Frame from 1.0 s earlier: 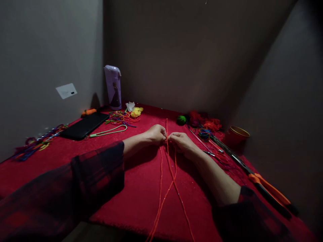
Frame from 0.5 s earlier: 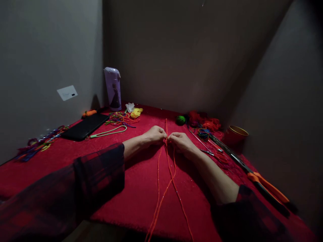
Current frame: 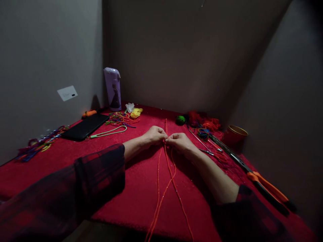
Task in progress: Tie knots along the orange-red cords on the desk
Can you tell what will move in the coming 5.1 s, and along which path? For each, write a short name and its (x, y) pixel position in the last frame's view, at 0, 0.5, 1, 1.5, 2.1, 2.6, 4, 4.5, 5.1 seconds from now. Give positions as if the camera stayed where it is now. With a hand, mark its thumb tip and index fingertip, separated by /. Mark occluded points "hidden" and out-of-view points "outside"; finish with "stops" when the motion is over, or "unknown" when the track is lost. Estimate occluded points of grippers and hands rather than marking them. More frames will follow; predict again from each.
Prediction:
orange-red cords: (168, 160) (167, 160) (167, 160) (162, 146) (161, 159) (167, 159) stops
left hand: (168, 137)/(167, 138) (167, 137)/(166, 138) (167, 140)/(164, 140) (164, 139)/(164, 140) (166, 137)/(164, 139) (166, 138)/(164, 142) outside (165, 140)/(168, 141) (165, 138)/(164, 140)
right hand: (166, 140)/(169, 143) (168, 142)/(170, 143) (167, 143)/(169, 144) (159, 157)/(160, 161) (167, 130)/(169, 139) (165, 137)/(164, 143) (165, 140)/(167, 142) (164, 140)/(168, 142) (169, 139)/(171, 144)

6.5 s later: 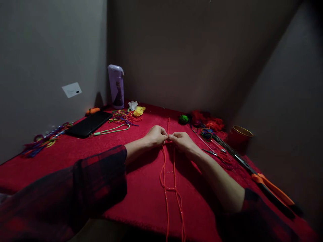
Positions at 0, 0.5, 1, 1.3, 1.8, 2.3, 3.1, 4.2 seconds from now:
orange-red cords: (165, 160) (174, 167) (171, 159) (174, 159) (174, 159) (173, 160) (173, 160) (166, 158)
left hand: (168, 136)/(168, 141) (170, 153)/(172, 157) outside (168, 135)/(170, 134) (165, 137)/(168, 139) (163, 127)/(164, 128) (171, 137)/(168, 141) (168, 138)/(168, 139)
right hand: (169, 135)/(170, 141) (169, 139)/(173, 142) (169, 140)/(173, 142) (169, 139)/(172, 143) (168, 141)/(172, 143) (169, 140)/(171, 142) (168, 140)/(171, 142) outside/(164, 238)

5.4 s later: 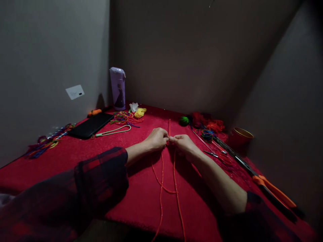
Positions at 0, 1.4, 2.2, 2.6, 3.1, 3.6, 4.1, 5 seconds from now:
orange-red cords: (174, 161) (174, 161) (174, 162) (174, 161) (176, 161) (167, 150) (167, 163) (173, 161)
left hand: (169, 139)/(168, 143) (167, 136)/(167, 136) (157, 135)/(160, 135) (168, 139)/(171, 139) (170, 140)/(169, 143) (170, 139)/(169, 141) (169, 137)/(168, 138) (168, 139)/(168, 143)
right hand: (169, 137)/(170, 143) (171, 142)/(172, 144) (170, 142)/(173, 144) (170, 142)/(173, 144) (171, 142)/(173, 146) (166, 156)/(170, 161) (168, 143)/(170, 153) (169, 139)/(170, 144)

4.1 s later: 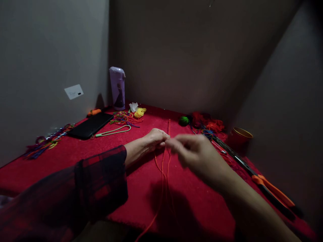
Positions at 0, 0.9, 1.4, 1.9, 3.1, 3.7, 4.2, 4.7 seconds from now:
orange-red cords: (167, 163) (173, 161) (175, 179) (175, 176) (180, 164) (170, 160) (176, 162) (178, 173)
left hand: (169, 137)/(168, 138) (168, 139)/(168, 143) (178, 162)/(178, 168) (195, 157)/(186, 172) (169, 139)/(169, 142) (170, 137)/(169, 139) (169, 138)/(169, 142) (177, 161)/(177, 166)
right hand: (168, 143)/(170, 153) (169, 139)/(170, 144) (170, 142)/(173, 145) (171, 142)/(175, 146) (170, 145)/(173, 151) (177, 130)/(178, 141) (169, 137)/(171, 145) (170, 141)/(175, 145)

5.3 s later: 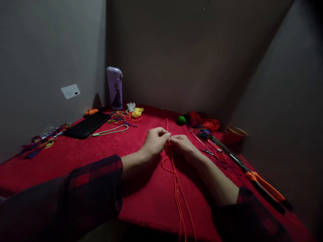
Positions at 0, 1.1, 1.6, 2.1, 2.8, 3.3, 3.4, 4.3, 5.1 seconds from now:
orange-red cords: (172, 160) (171, 163) (171, 167) (164, 159) (163, 162) (169, 163) (170, 162) (172, 164) (155, 149)
left hand: (172, 134)/(171, 139) (169, 139)/(167, 144) (166, 139)/(166, 142) (167, 138)/(165, 139) (169, 136)/(168, 140) (163, 138)/(165, 141) (164, 140)/(165, 142) (178, 142)/(177, 144) unknown
right hand: (169, 141)/(172, 145) (166, 141)/(170, 145) (166, 147)/(170, 152) (174, 181)/(179, 199) (166, 136)/(165, 142) (166, 138)/(171, 144) (166, 139)/(172, 144) (169, 142)/(173, 145) (168, 142)/(170, 144)

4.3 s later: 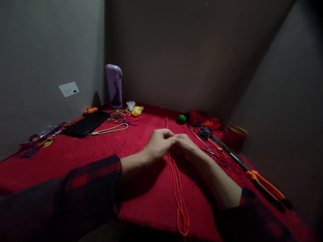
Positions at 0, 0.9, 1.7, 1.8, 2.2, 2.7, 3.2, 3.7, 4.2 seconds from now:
orange-red cords: (172, 163) (155, 148) (165, 148) (165, 148) (158, 156) (156, 158) (155, 157) (169, 152) (169, 160)
right hand: (169, 141)/(173, 143) (168, 141)/(170, 143) (169, 141)/(176, 145) (170, 141)/(176, 145) (155, 181)/(161, 188) (165, 130)/(164, 138) (165, 135)/(167, 142) (167, 140)/(168, 144) (167, 142)/(168, 144)

